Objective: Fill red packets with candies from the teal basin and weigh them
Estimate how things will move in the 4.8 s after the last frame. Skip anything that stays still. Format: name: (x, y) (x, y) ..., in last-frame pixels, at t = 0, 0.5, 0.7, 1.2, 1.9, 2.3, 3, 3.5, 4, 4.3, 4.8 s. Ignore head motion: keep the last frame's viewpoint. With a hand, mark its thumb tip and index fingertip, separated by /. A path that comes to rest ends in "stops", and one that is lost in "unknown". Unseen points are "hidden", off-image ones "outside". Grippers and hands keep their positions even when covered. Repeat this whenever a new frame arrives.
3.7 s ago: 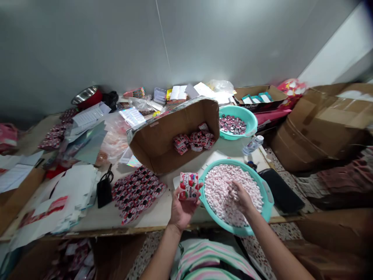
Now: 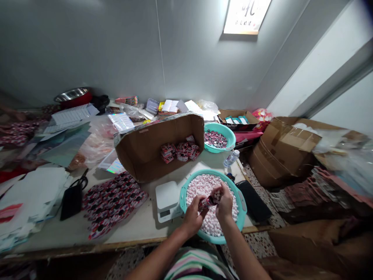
red candy packet: (205, 205) (205, 205) (205, 205) (206, 203) (202, 197) (196, 194) (193, 198) (206, 205) (207, 206) stops
left hand: (208, 208)/(207, 199) (208, 208)/(207, 199) (209, 208)/(207, 199) (208, 207)/(206, 197) (203, 205)/(201, 194) (197, 201)/(194, 192) (195, 204)/(192, 193) (202, 211)/(205, 199) (203, 213)/(209, 200) stops
right hand: (223, 182)/(216, 190) (225, 183)/(216, 189) (226, 183)/(214, 189) (229, 185)/(215, 189) (234, 196)/(224, 185) (227, 197)/(223, 194) (207, 203)/(210, 208) (221, 188)/(224, 193) (221, 186)/(219, 193) (223, 185)/(220, 197) (226, 186)/(223, 198)

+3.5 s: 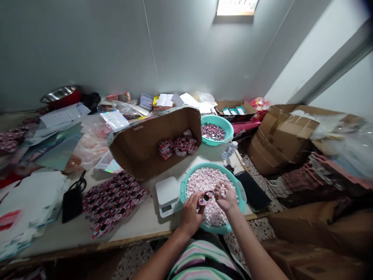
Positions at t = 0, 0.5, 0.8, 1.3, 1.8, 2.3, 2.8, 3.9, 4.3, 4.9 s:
red candy packet: (205, 199) (207, 200) (209, 200) (208, 202) (208, 203) (193, 193) (160, 196) (182, 198) (199, 200) (204, 203)
left hand: (202, 206)/(204, 194) (203, 207)/(208, 194) (204, 207)/(209, 194) (206, 207)/(209, 196) (206, 208)/(210, 197) (194, 199)/(191, 189) (161, 200)/(156, 194) (183, 203)/(180, 193) (200, 205)/(200, 194) (204, 207)/(207, 195)
right hand: (220, 181)/(223, 187) (220, 180)/(218, 186) (222, 179)/(219, 190) (224, 179)/(222, 191) (218, 180)/(218, 191) (234, 181)/(235, 188) (221, 199)/(222, 202) (204, 201)/(209, 203) (219, 179)/(222, 186) (217, 179)/(214, 188)

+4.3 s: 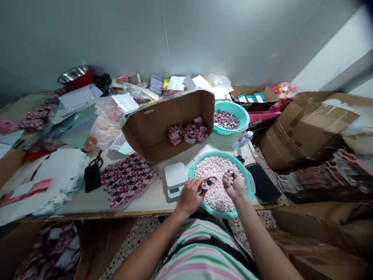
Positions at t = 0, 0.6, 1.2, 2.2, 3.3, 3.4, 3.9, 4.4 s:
red candy packet: (206, 185) (212, 189) (213, 190) (171, 173) (168, 172) (169, 172) (171, 174) (172, 174)
left hand: (208, 190)/(208, 179) (212, 192)/(215, 182) (213, 194)/(216, 183) (172, 178)/(170, 168) (169, 177)/(167, 169) (169, 178)/(168, 170) (171, 181)/(169, 171) (156, 210)/(149, 204)
right hand: (229, 168)/(232, 174) (228, 167)/(224, 175) (229, 167)/(224, 173) (234, 183)/(230, 189) (231, 182)/(229, 185) (231, 182)/(229, 185) (234, 184)/(232, 188) (224, 177)/(222, 181)

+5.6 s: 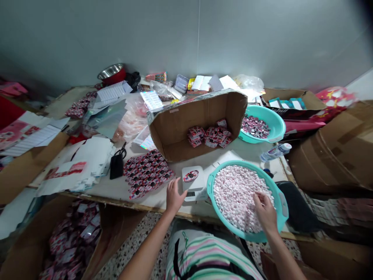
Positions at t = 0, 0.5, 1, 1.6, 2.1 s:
red candy packet: (191, 176) (192, 175) (228, 181) (231, 181) (228, 179)
left hand: (185, 190)/(181, 179) (191, 180)/(191, 173) (222, 181)/(229, 177) (224, 181)/(231, 176) (226, 183)/(228, 175)
right hand: (255, 195)/(255, 193) (264, 204)/(264, 200) (260, 201)/(257, 197) (261, 198)/(257, 195) (262, 198)/(258, 195)

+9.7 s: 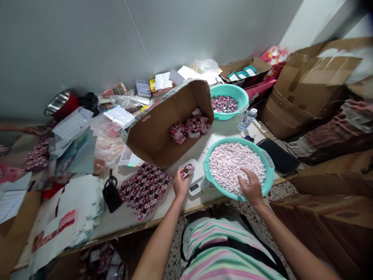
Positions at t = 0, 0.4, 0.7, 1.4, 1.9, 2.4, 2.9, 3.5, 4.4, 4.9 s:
red candy packet: (186, 172) (188, 170) (188, 171) (188, 171) (188, 172) (205, 165) (220, 159) (202, 164) (181, 190) (169, 207)
left hand: (187, 178)/(184, 170) (190, 179)/(180, 170) (190, 205)/(181, 199) (189, 210)/(185, 208) (191, 176)/(181, 168) (205, 168)/(203, 158) (216, 160)/(222, 152) (210, 167)/(200, 160) (184, 192)/(178, 184) (172, 209)/(166, 203)
right hand: (240, 177)/(240, 169) (247, 176)/(246, 168) (247, 176)/(247, 168) (249, 174)/(249, 165) (251, 175)/(251, 167) (254, 173)/(254, 165) (255, 173)/(255, 165) (255, 171)/(253, 165) (252, 169)/(253, 160) unknown

